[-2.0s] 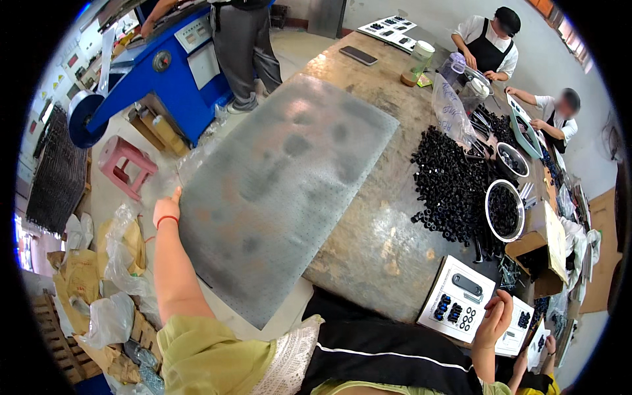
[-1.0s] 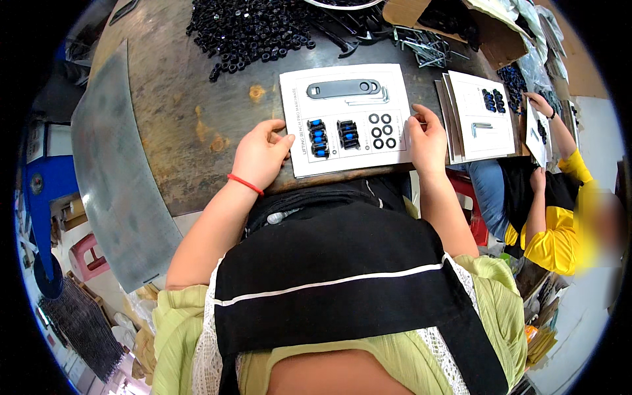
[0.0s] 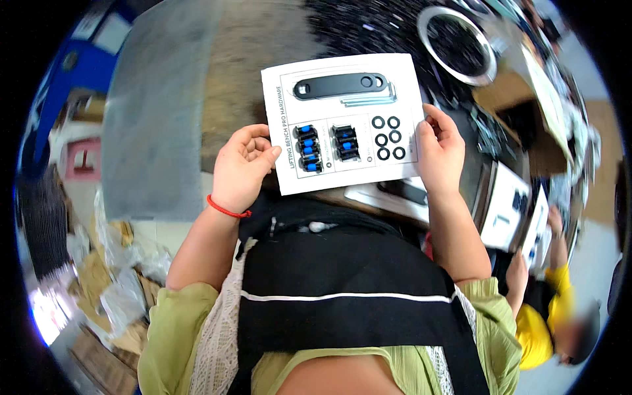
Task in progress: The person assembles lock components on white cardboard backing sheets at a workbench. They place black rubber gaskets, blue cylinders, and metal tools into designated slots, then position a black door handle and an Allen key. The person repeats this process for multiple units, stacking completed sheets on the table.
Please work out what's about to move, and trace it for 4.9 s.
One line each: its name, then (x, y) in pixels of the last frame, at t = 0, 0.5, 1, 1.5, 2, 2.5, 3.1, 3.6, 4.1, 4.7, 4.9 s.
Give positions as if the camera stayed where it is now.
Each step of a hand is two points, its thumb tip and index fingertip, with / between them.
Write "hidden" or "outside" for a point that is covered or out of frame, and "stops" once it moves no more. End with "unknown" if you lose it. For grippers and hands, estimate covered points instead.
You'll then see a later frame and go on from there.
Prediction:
white hardware card: (344, 122) (153, 178) (150, 189) (146, 190) (146, 190) (146, 190) (154, 187) (142, 166) (116, 119) (112, 67) (111, 67)
left hand: (276, 148)/(271, 131) (148, 227)/(142, 221) (148, 236)/(142, 231) (150, 181)/(148, 178) (159, 174)/(159, 173) (170, 188)/(166, 187) (159, 246)/(127, 227) (158, 218)/(124, 212) (126, 150)/(102, 162) (115, 85)/(95, 101) (113, 87)/(90, 103)
right hand: (423, 126)/(424, 111) (181, 123)/(176, 113) (167, 143)/(161, 135) (165, 163)/(160, 161) (167, 164)/(163, 161) (180, 172)/(173, 163) (199, 164)/(192, 149) (183, 139)/(178, 120) (182, 140)/(176, 133) (178, 135)/(174, 130) (174, 135)/(173, 130)

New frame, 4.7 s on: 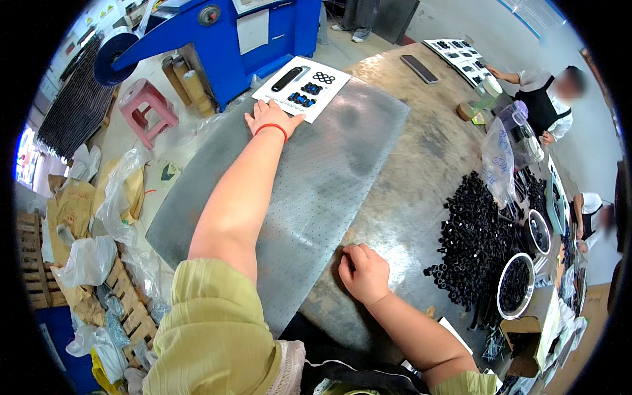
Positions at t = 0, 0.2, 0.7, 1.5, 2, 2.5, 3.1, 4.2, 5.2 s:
gray perforated metal sheet: (286, 183) (286, 183) (270, 186) (277, 176) (302, 167) stops
white hardware card: (301, 87) (300, 86) (331, 82) stops
white hardware card: (444, 341) (444, 341) (444, 341) (444, 341) (444, 341) (444, 341) (444, 341) (445, 341) (422, 278)
left hand: (302, 118)/(268, 101) (299, 117)/(263, 97) (158, 230)/(151, 241) (162, 197)/(150, 206) (307, 152)/(313, 137) (348, 103)/(348, 101) (346, 83)/(341, 81) (431, 358)/(434, 330) (375, 322)/(390, 288)
right hand: (346, 258)/(347, 251) (343, 256)/(346, 251) (299, 258)/(314, 221) (292, 257)/(312, 219) (397, 235)/(401, 230) (398, 226)/(404, 227) (398, 221)/(404, 221) (454, 369)/(469, 360) (465, 289)/(472, 272)

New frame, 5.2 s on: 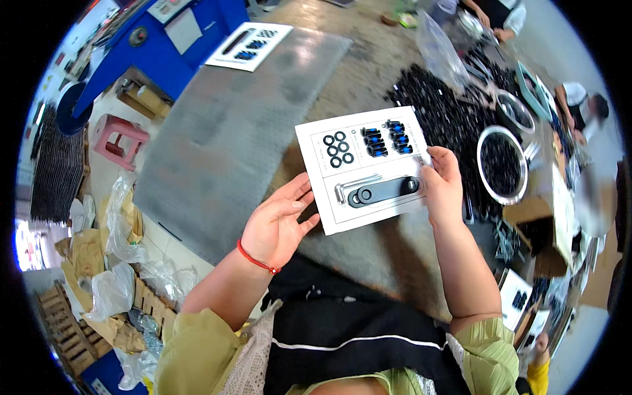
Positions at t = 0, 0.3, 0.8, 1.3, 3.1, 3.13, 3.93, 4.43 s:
white hardware card: (367, 168) (319, 108) (305, 73) (307, 67) (303, 47) stops
white hardware card: (515, 298) (515, 298) (515, 298) (515, 298) (515, 298) (515, 298) (514, 280) (515, 281)
left hand: (298, 202)/(317, 174) (262, 134)/(277, 122) (266, 82)/(281, 88) (274, 101)/(262, 76) (267, 69)/(253, 58) (271, 67)/(257, 57) (516, 272)/(506, 273) (513, 274)/(506, 275)
right hand: (424, 170)/(426, 150) (363, 86)/(362, 74) (320, 39)/(324, 38) (322, 69)/(334, 51) (406, 113)/(412, 90) (427, 132)/(434, 110) (530, 295)/(530, 294) (535, 295)/(533, 295)

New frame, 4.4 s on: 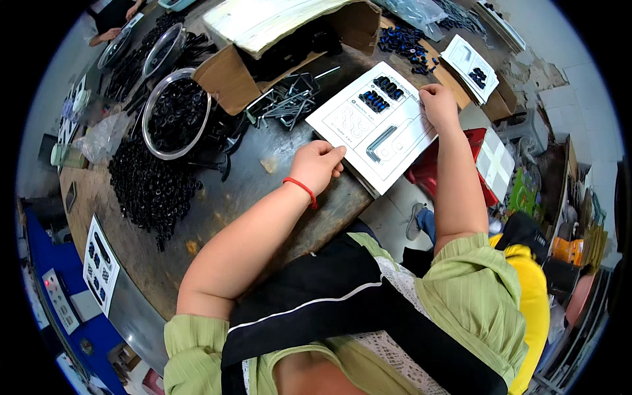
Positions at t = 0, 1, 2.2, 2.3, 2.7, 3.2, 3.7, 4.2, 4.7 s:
white hardware card: (375, 125) (220, 292) (237, 283) stops
bunch of black washers: hidden hidden hidden (188, 152) (204, 300) (204, 295) (204, 296) (205, 298) (198, 299)
left hand: (344, 148)/(340, 161) (202, 320)/(204, 323) (177, 306)/(181, 311) (178, 310)/(181, 312) (204, 304)/(196, 299) (203, 299)/(197, 298) (206, 304)/(201, 301) (203, 302)/(201, 298) (196, 303)/(192, 299)
right hand: (421, 92)/(420, 92) (250, 259)/(250, 250) (188, 152)/(191, 135) (180, 166)/(183, 149) (201, 293)/(205, 285) (211, 294)/(214, 287) (211, 291)/(207, 287) (210, 294)/(209, 288) (184, 255)/(177, 246)

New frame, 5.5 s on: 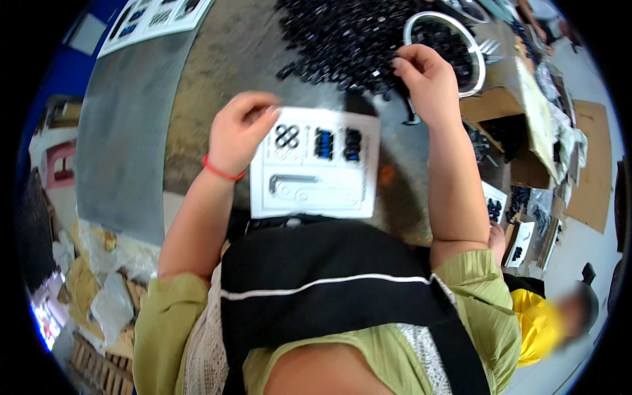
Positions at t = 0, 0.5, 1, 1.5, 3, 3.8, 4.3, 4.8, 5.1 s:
white hardware card: (315, 164) (315, 164) (315, 164) (314, 155) (306, 130) (322, 186) (305, 170) (313, 161) (313, 161)
pair of black washers: (397, 61) (287, 157) (288, 154) (287, 160) stops
pair of flat black wrenches: hidden hidden hidden hidden hidden hidden hidden (368, 213) (334, 213)
left hand: (276, 114)/(276, 103) (276, 157)/(270, 152) (276, 162)/(270, 153) (268, 136)/(260, 134) (259, 111)/(254, 117) (278, 193)/(264, 196) (252, 164)/(251, 156) (372, 220)/(382, 210) (343, 222)/(343, 213)
right hand: (396, 61)/(395, 54) (300, 161)/(297, 158) (300, 163)/(307, 160) (323, 171)/(328, 168) (381, 251)/(379, 244) (503, 171)/(511, 168) (515, 181)/(520, 173) (406, 223)/(395, 214) (377, 226)/(365, 214)

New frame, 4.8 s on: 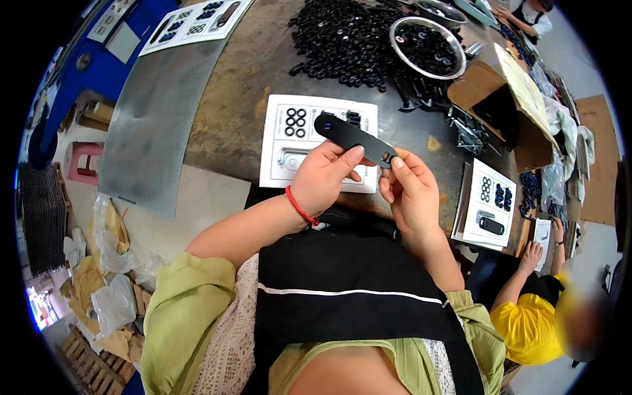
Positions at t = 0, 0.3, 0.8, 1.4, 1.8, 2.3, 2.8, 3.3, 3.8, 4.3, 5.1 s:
white hardware card: (320, 143) (320, 143) (320, 143) (320, 143) (320, 143) (320, 143) (323, 150) (247, 128) (155, 121) (135, 115) (141, 93)
pair of flat black wrenches: (355, 140) (327, 148) (311, 152) (320, 173) (312, 167) (312, 161) (311, 169) stops
left hand: (361, 149)/(372, 148) (337, 157)/(338, 156) (317, 155)/(329, 153) (283, 185)/(278, 175) (291, 174)/(287, 154) (287, 171)/(277, 136) (265, 159)/(269, 137) (178, 165)/(187, 139) (120, 155)/(124, 151) (110, 141)/(114, 135) (122, 120)/(116, 119)
right hand: (396, 159)/(385, 152) (372, 169)/(360, 161) (340, 189)/(346, 154) (341, 186)/(343, 168) (337, 180)/(338, 164) (343, 173)/(347, 152) (362, 177)/(372, 148) (296, 128)/(292, 99) (167, 88)/(166, 78) (139, 91)/(142, 75) (155, 88)/(160, 67)

